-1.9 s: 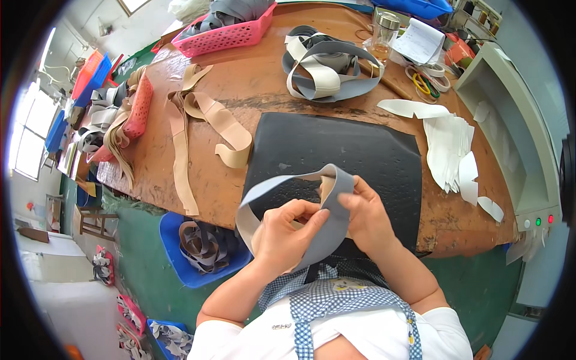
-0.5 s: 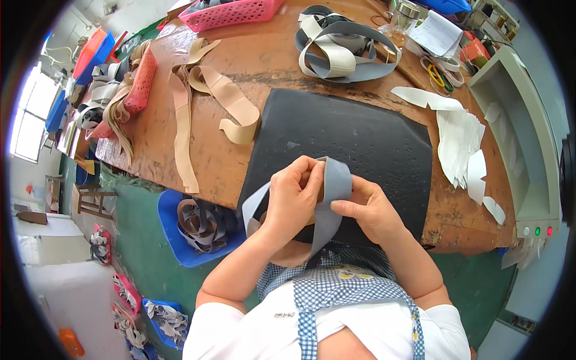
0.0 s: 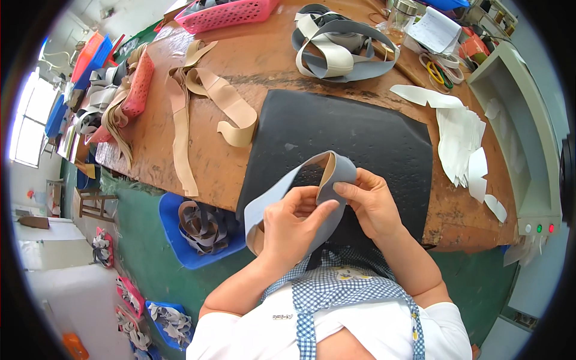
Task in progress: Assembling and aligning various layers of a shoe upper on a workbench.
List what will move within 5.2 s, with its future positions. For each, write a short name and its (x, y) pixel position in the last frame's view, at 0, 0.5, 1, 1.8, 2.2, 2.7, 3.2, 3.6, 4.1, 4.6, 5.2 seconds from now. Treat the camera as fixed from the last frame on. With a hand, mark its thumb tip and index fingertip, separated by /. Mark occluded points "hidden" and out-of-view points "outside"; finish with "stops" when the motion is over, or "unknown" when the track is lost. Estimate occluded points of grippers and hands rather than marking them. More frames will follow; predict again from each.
grey-blue shoe upper with tan lining: (331, 189) (336, 196) (333, 192) (342, 133) (349, 132) (344, 132) (338, 131) (338, 128) (332, 130) (339, 183) (364, 196)
left hand: (326, 202)/(321, 192) (327, 195)/(324, 192) (327, 191)/(324, 186) (337, 195)/(332, 192) (347, 196)/(343, 197) (348, 186)/(346, 183) (349, 187)/(345, 184) (348, 191)/(343, 189) (316, 194)/(329, 185) (322, 214)/(324, 217) (344, 195)/(355, 180)
right hand: (339, 187)/(336, 175) (340, 176)/(337, 166) (341, 168)/(334, 156) (366, 182)/(362, 160) (363, 186)/(368, 169) (360, 183)/(362, 170) (367, 176)/(374, 173) (361, 166)/(369, 151) (413, 124)/(414, 115) (374, 215)/(379, 204) (372, 228)/(377, 217)

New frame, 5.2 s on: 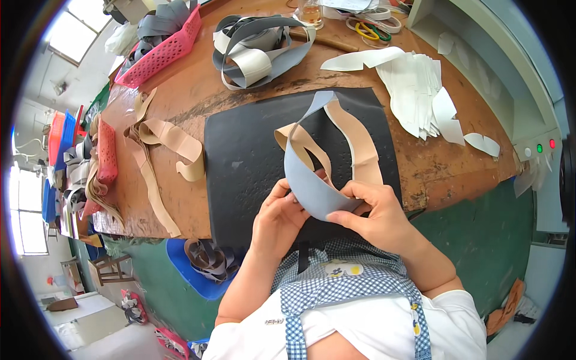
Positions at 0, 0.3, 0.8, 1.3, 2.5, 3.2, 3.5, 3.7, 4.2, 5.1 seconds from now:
grey-blue shoe upper with tan lining: (313, 189) (284, 218) (271, 204) (263, 207) (266, 194) (267, 191) stops
left hand: (291, 195)/(301, 176) (254, 173)/(286, 145) (268, 209)/(278, 194) (248, 212)/(268, 197) (276, 209)/(272, 200) (282, 212)/(279, 202) (282, 212)/(279, 203) (280, 210)/(277, 200) (278, 207)/(278, 201) (278, 206)/(276, 195)
right hand: (331, 218)/(335, 206) (320, 240)/(321, 226) (306, 227)/(313, 200) (301, 231)/(309, 190) (306, 227)/(312, 217) (299, 216)/(303, 217) (300, 215)/(308, 214) (299, 216)/(306, 215) (292, 217)/(302, 220) (290, 211)/(290, 205)

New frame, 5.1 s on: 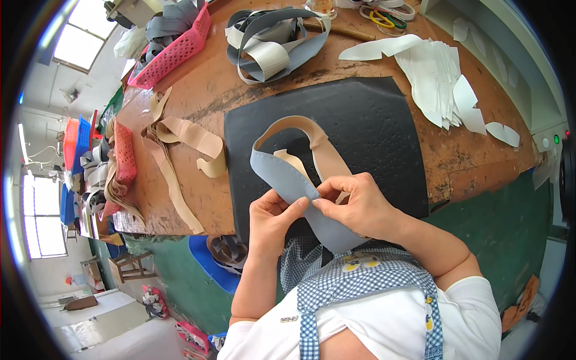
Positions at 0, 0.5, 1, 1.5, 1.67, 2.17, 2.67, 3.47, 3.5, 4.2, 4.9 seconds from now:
grey-blue shoe upper with tan lining: (292, 182) (283, 178) (299, 189) (302, 194) (297, 196) (326, 194) (328, 186) (332, 202) (333, 200) (333, 193) (338, 179)
left hand: (304, 201)/(301, 189) (345, 200)/(352, 183) (352, 203)/(356, 193) (350, 194)/(346, 182) (347, 190)/(345, 184) (335, 226)/(343, 206) (328, 198)/(323, 186) (332, 211)/(335, 196) (334, 212)/(338, 196) (339, 209)/(344, 190) (329, 211)/(351, 186)
right hand: (317, 205)/(316, 199) (342, 209)/(335, 201) (368, 185)/(361, 168) (360, 214)/(353, 204) (368, 195)/(363, 180) (346, 216)/(341, 185) (368, 194)/(360, 176) (369, 199)/(364, 182) (370, 198)/(365, 179) (369, 194)/(367, 183) (392, 178)/(396, 178)

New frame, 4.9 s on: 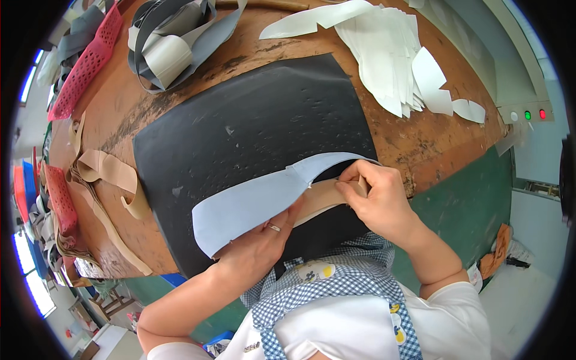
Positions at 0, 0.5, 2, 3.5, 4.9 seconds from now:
grey-blue shoe upper with tan lining: (275, 193) (276, 186) (242, 207) (276, 178) (277, 213)
left hand: (272, 231)/(292, 199) (280, 234)/(313, 198) (282, 238)/(293, 203) (312, 224)/(317, 189) (314, 217)/(326, 178)
right hand: (342, 183)/(347, 181) (342, 187)/(346, 182) (305, 190)/(316, 184) (347, 176)/(354, 167) (350, 165)/(357, 169)

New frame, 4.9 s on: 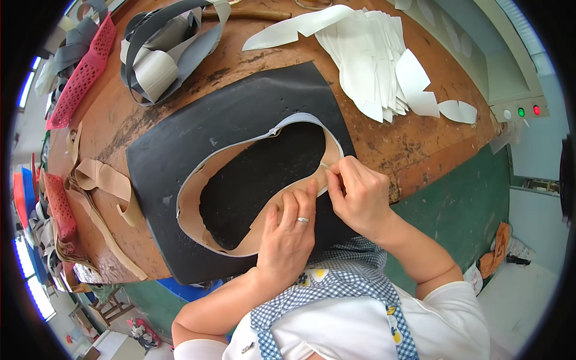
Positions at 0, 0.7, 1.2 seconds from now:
grey-blue shoe upper with tan lining: (261, 220) (259, 222) (263, 194)
left hand: (299, 224)/(308, 185) (304, 210)/(315, 168) (275, 233)/(281, 198)
right hand: (332, 172)/(339, 176) (335, 159)/(357, 154) (342, 182)/(352, 180)

